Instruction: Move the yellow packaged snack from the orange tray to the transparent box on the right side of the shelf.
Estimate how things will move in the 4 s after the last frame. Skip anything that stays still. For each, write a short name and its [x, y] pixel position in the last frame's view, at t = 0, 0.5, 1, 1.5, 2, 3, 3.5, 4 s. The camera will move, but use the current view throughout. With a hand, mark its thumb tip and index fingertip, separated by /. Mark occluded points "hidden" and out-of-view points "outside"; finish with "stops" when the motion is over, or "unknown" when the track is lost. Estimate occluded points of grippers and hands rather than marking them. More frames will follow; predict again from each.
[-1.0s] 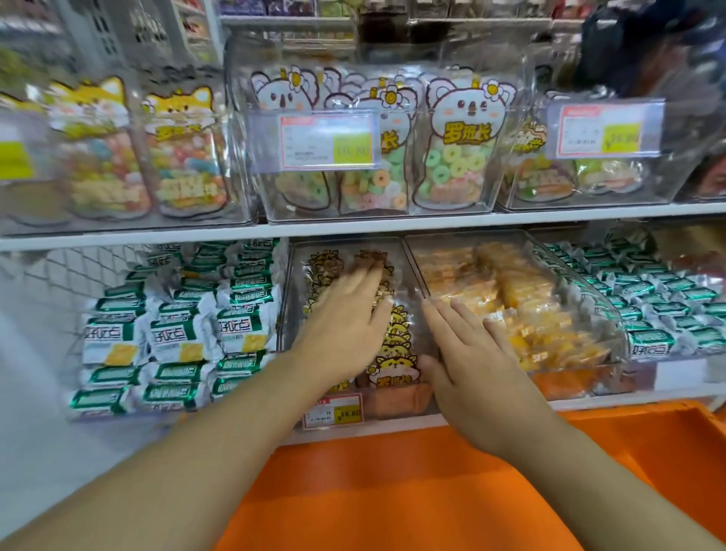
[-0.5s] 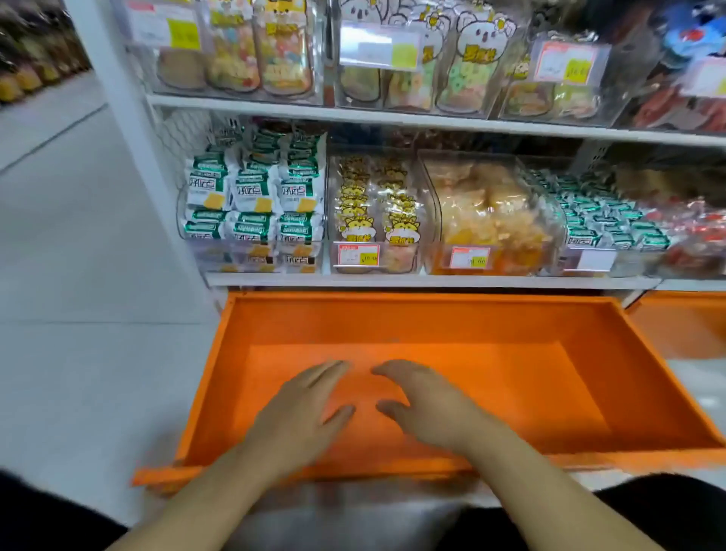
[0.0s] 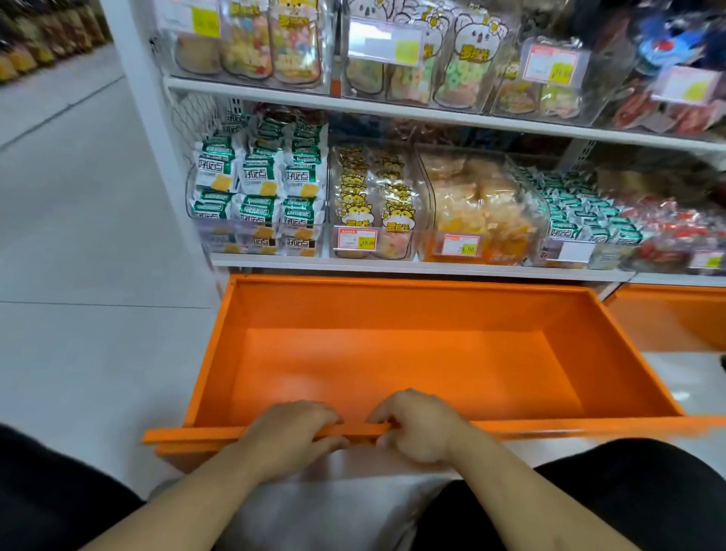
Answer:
orange drawer tray: [425, 364] [424, 359] [424, 363] [426, 355] [421, 341] [413, 330] [401, 326] [398, 326]
left hand: [349, 442]/[340, 427] [369, 420]/[347, 415] [369, 423]/[346, 418] [362, 395]/[345, 395] [360, 339]/[344, 343] [327, 335]/[310, 292] [319, 315]/[310, 275] [319, 311]/[310, 270]
right hand: [379, 440]/[364, 419] [397, 407]/[394, 404] [395, 413]/[395, 415] [388, 389]/[383, 386] [381, 340]/[383, 343] [400, 337]/[428, 302] [403, 326]/[423, 285] [405, 323]/[420, 281]

